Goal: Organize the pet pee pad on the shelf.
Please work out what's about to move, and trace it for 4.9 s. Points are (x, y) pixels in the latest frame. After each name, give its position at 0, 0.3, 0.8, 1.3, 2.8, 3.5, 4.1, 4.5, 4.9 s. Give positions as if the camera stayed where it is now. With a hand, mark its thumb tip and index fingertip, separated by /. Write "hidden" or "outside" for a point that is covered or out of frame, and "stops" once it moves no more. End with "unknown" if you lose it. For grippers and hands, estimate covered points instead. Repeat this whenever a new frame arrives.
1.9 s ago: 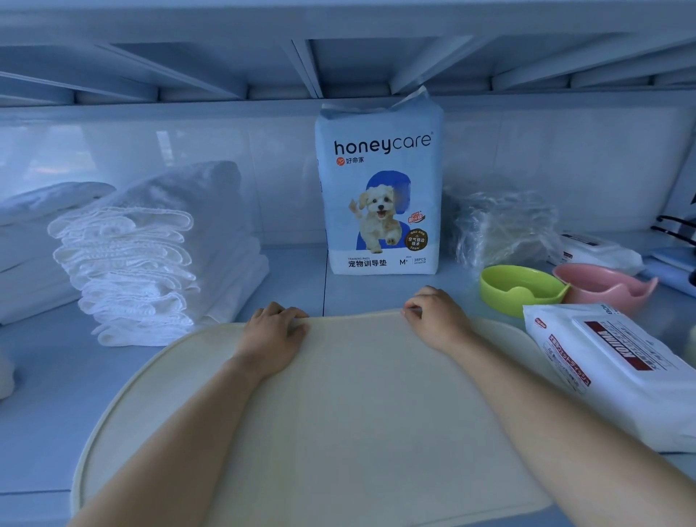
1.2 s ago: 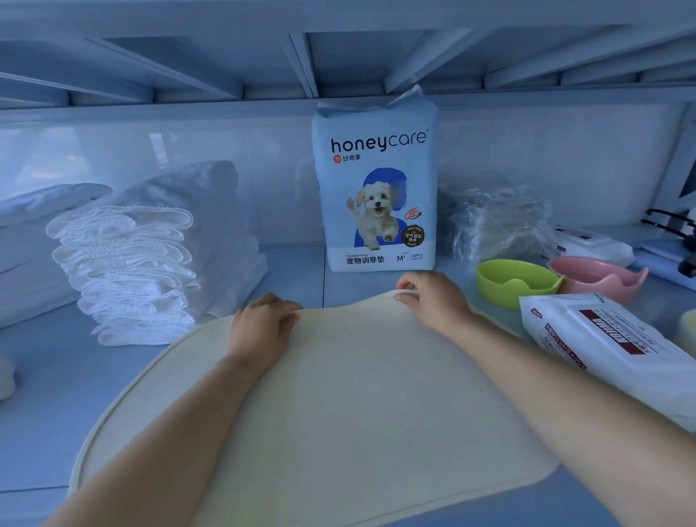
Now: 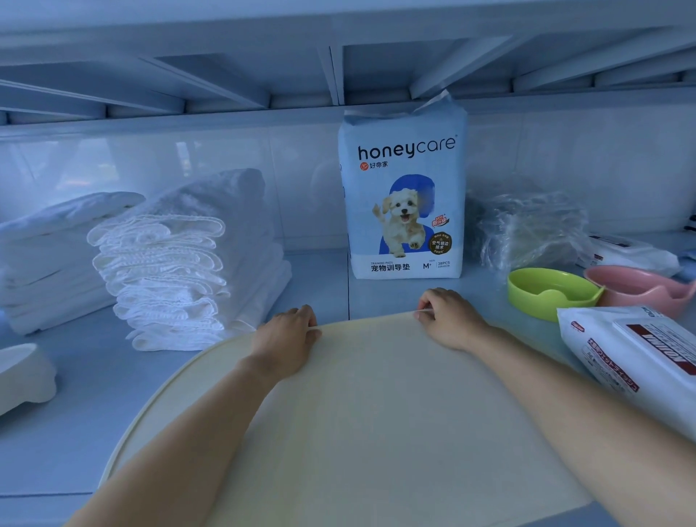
beige oval silicone mat: (370, 422) (376, 418) (375, 417) (240, 335) stops
left hand: (315, 324)/(309, 326) (322, 317)/(319, 319) (324, 316)/(331, 314) (303, 343)/(305, 340) (195, 317)/(212, 294) (93, 291)/(104, 273) outside/(1, 271) outside/(5, 274) (17, 311)/(39, 270)
right hand: (418, 310)/(422, 310) (424, 304)/(430, 303) (438, 309)/(435, 305) (385, 312)/(382, 299) (247, 306)/(246, 294) (135, 295)/(138, 285) (9, 294)/(21, 274) (34, 300)/(31, 255) (73, 277)/(64, 247)

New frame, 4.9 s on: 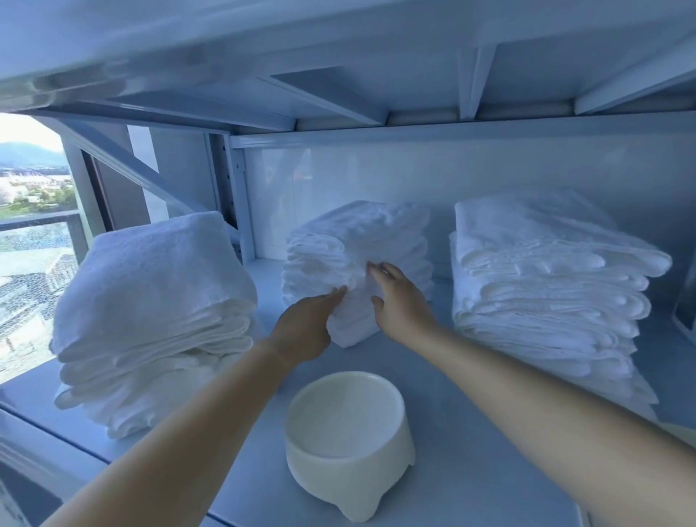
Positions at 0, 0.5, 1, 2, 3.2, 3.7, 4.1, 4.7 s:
stack of thick white towels: (155, 318) (155, 318) (155, 318) (155, 318) (172, 315) (142, 314) (130, 315) (125, 314)
left hand: (321, 320)/(341, 280) (311, 326)/(343, 282) (325, 312)/(336, 272) (329, 308)/(335, 297) (202, 374)/(194, 287) (121, 376)/(130, 297) (205, 361)/(184, 285) (170, 369)/(157, 311)
right hand: (373, 293)/(368, 259) (342, 314)/(365, 264) (382, 298)/(387, 262) (397, 323)/(387, 280) (222, 364)/(225, 282) (209, 364)/(187, 285) (219, 355)/(206, 286) (242, 357)/(227, 295)

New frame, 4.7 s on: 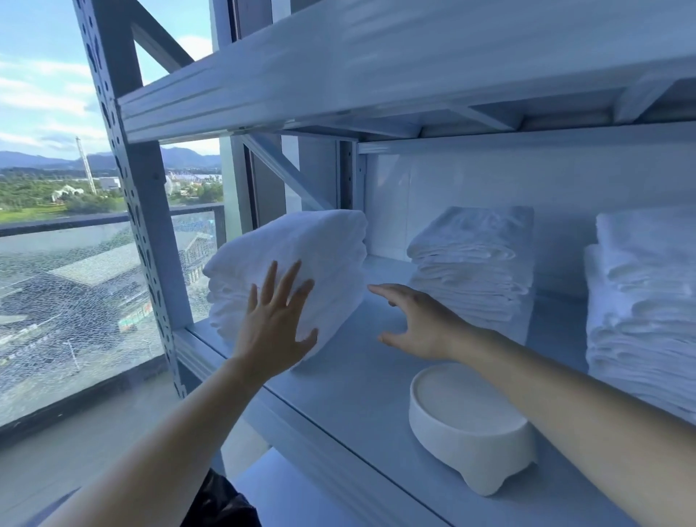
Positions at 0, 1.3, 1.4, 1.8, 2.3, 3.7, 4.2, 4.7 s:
white pet bowl: (472, 424) (471, 424) (478, 425) (473, 424) (482, 402) (479, 437) (478, 414) (480, 405)
left hand: (315, 333)/(311, 286) (443, 407)/(461, 403) (450, 418)/(468, 416) (442, 458)/(464, 413) (442, 409)/(456, 361) (484, 369)/(507, 356) (487, 403)/(488, 412) (459, 428)/(471, 412)
right hand: (376, 333)/(366, 280) (509, 456)/(480, 391) (521, 489)/(486, 391) (527, 475)/(506, 416) (534, 449)/(521, 381) (536, 468)/(528, 406) (503, 451)/(510, 415) (501, 442)/(508, 419)

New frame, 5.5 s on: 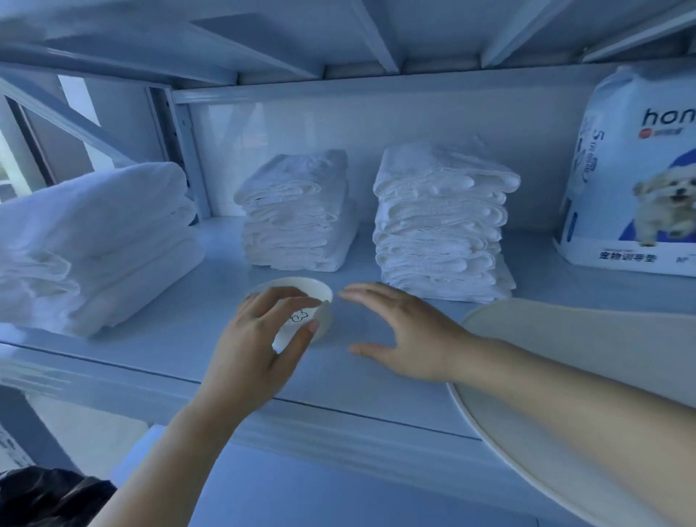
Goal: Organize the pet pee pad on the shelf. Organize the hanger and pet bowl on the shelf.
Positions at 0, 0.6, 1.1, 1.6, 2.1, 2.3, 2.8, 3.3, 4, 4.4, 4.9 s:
left hand: (312, 322)/(318, 307) outside unknown
right hand: (347, 345)/(335, 289) outside unknown

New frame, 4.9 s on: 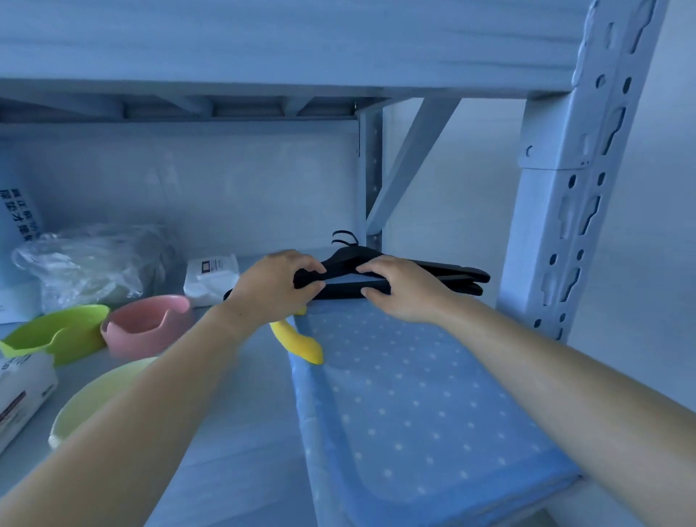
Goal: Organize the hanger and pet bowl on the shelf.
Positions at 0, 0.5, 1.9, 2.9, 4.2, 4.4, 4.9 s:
bunch of black hangers: (357, 272) (362, 273) (333, 283) (332, 295) (343, 301) (345, 304) (348, 308)
left hand: (321, 280)/(324, 270) (306, 297)/(309, 267) (296, 297)/(281, 312) (246, 307)/(264, 293) (263, 307)/(291, 282) (272, 308)/(298, 292) (275, 312)/(293, 296)
right hand: (361, 287)/(356, 265) (338, 298)/(336, 278) (346, 308)/(338, 287) (290, 291)/(314, 311) (260, 308)/(265, 317) (262, 314)/(266, 319) (246, 322)/(261, 326)

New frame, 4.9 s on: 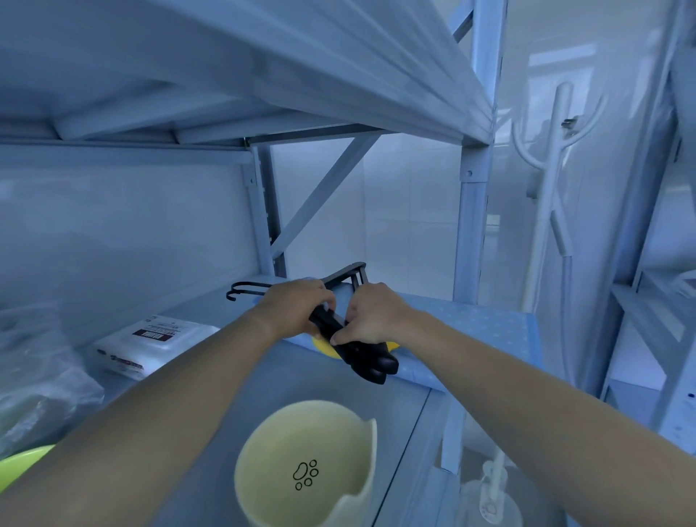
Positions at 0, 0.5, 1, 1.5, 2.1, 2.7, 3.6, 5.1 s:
bunch of black hangers: (337, 315) (334, 314) (339, 310) (373, 284) (407, 296) (399, 297) (420, 294) (382, 302)
left hand: (323, 330)/(332, 309) (322, 331)/(336, 307) (333, 332)/(336, 322) (386, 306)/(386, 297) (411, 323)/(417, 310) (397, 320)/(399, 309) (428, 318)/(422, 289) (320, 338)/(302, 306)
right hand: (331, 340)/(360, 331) (345, 350)/(359, 339) (367, 347)/(366, 321) (434, 315)/(418, 287) (469, 325)/(444, 302) (461, 321)/(445, 309) (475, 315)/(457, 302) (435, 318)/(426, 312)

